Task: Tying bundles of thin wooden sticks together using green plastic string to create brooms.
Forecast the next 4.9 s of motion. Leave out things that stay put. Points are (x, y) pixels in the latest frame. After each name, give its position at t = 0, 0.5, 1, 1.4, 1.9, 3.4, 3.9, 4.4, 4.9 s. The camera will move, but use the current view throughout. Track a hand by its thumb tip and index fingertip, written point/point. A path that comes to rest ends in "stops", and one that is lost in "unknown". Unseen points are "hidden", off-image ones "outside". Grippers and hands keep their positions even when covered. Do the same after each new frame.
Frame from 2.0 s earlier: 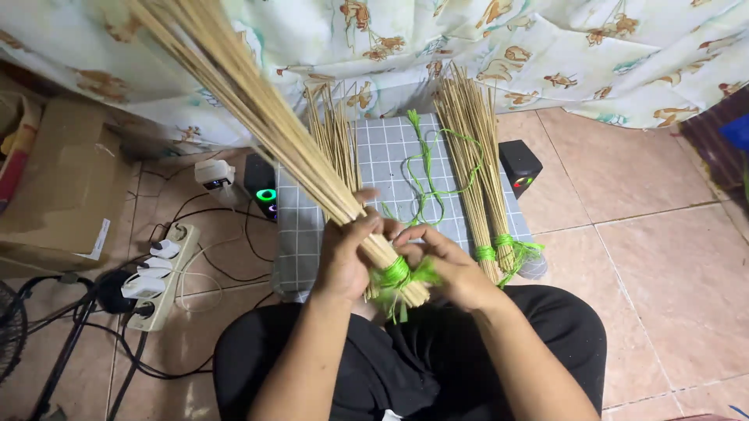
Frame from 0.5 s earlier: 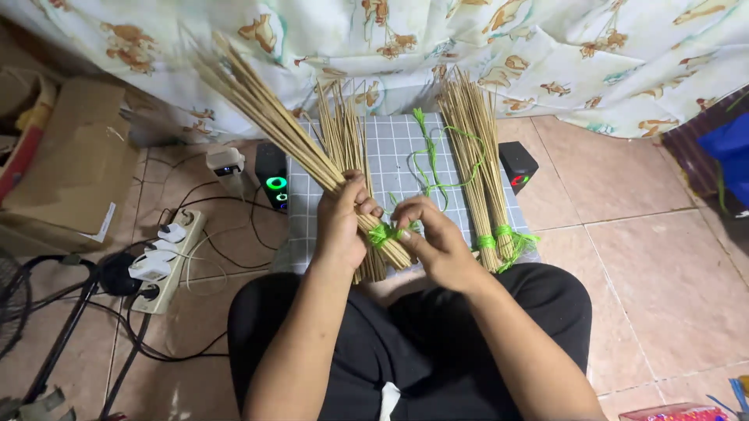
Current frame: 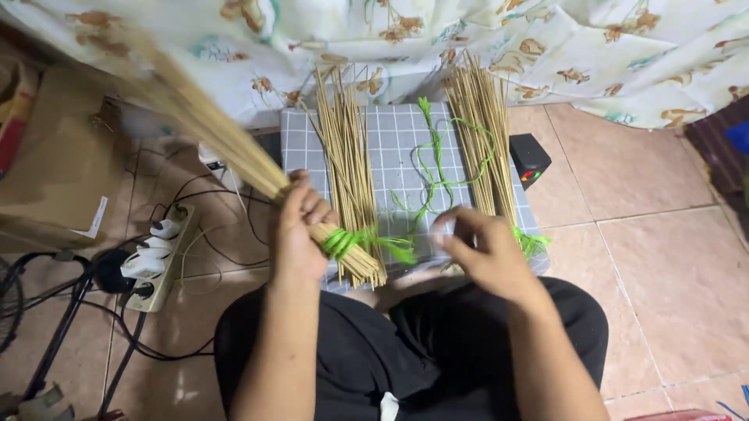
bundle of thin wooden sticks: (252, 164) (243, 164) (170, 200) (166, 190) (213, 160) (434, 202) (307, 199) (321, 167) hidden
green plastic string: (357, 242) (392, 257) (451, 204) (469, 219) (397, 244) (478, 157) (478, 157) (478, 157) hidden
left hand: (309, 178)/(303, 180) (335, 199)/(325, 213) (251, 185)/(240, 182) (264, 186)/(253, 182) (312, 185)/(300, 186) (451, 266)/(433, 249) (327, 228)/(294, 192) (346, 198)/(313, 169) (359, 188)/(331, 166)
right hand: (437, 247)/(431, 232) (395, 254)/(383, 263) (539, 186)/(528, 194) (615, 190)/(596, 186) (411, 240)/(400, 239) (413, 212)/(424, 184) (425, 201)/(455, 158) (405, 224)/(419, 183) (346, 256)/(370, 216)

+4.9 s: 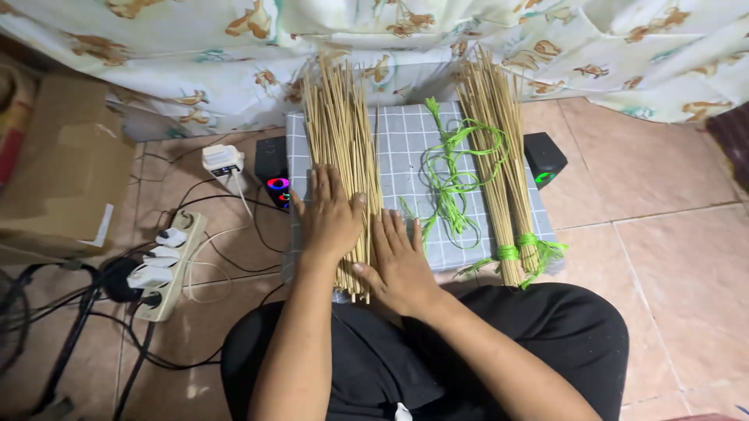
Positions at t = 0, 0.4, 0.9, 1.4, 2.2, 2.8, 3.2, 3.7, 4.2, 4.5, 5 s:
stick bundle tied with green string: (516, 175) (516, 175) (511, 166) (568, 183) (219, 158) (204, 176) (268, 159) (241, 157) (288, 155) (295, 159) (325, 169)
left hand: (363, 192)/(335, 169) (371, 192)/(339, 167) (382, 204)/(358, 177) (394, 206)/(375, 177) (379, 186)/(375, 190) (354, 191)/(355, 190) (360, 199)/(359, 184) (336, 187)/(338, 171) (362, 192)/(367, 179) (369, 196)/(375, 182) (383, 202)/(391, 187)
right hand: (351, 264)/(375, 220) (407, 234)/(418, 203) (514, 218)/(530, 200) (577, 288)/(605, 241) (424, 264)/(422, 231) (396, 270)/(404, 224) (439, 257)/(413, 224) (403, 273)/(403, 280) (417, 256)/(411, 256) (405, 283)/(398, 277) (418, 257)/(418, 257)

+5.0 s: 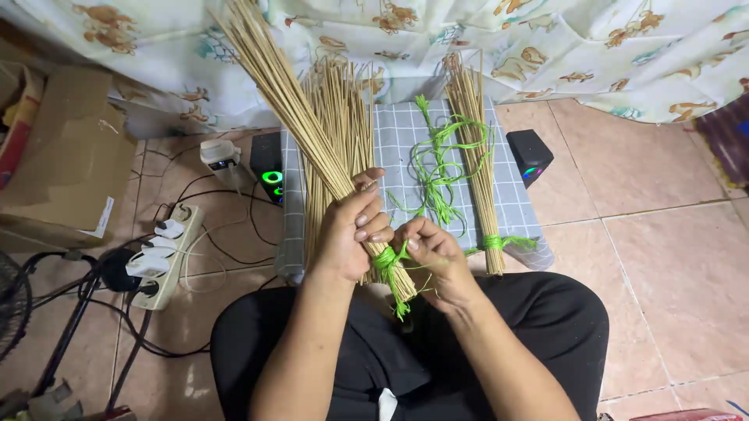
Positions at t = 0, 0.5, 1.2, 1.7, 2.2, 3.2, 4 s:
stick bundle tied with green string: (318, 152) (305, 146) (311, 148) (259, 157) (209, 166) (221, 159) (228, 161)
left hand: (375, 185)/(382, 171) (372, 186)/(378, 174) (373, 183)/(380, 174) (340, 176)/(349, 184) (310, 176)/(324, 185) (301, 173)/(321, 182) (303, 173)/(322, 185)
right hand: (409, 239)/(410, 240) (401, 285)/(405, 262) (410, 284)/(415, 279) (397, 280)/(403, 275) (394, 264)/(397, 261) (419, 228)/(417, 233) (413, 234)/(407, 237)

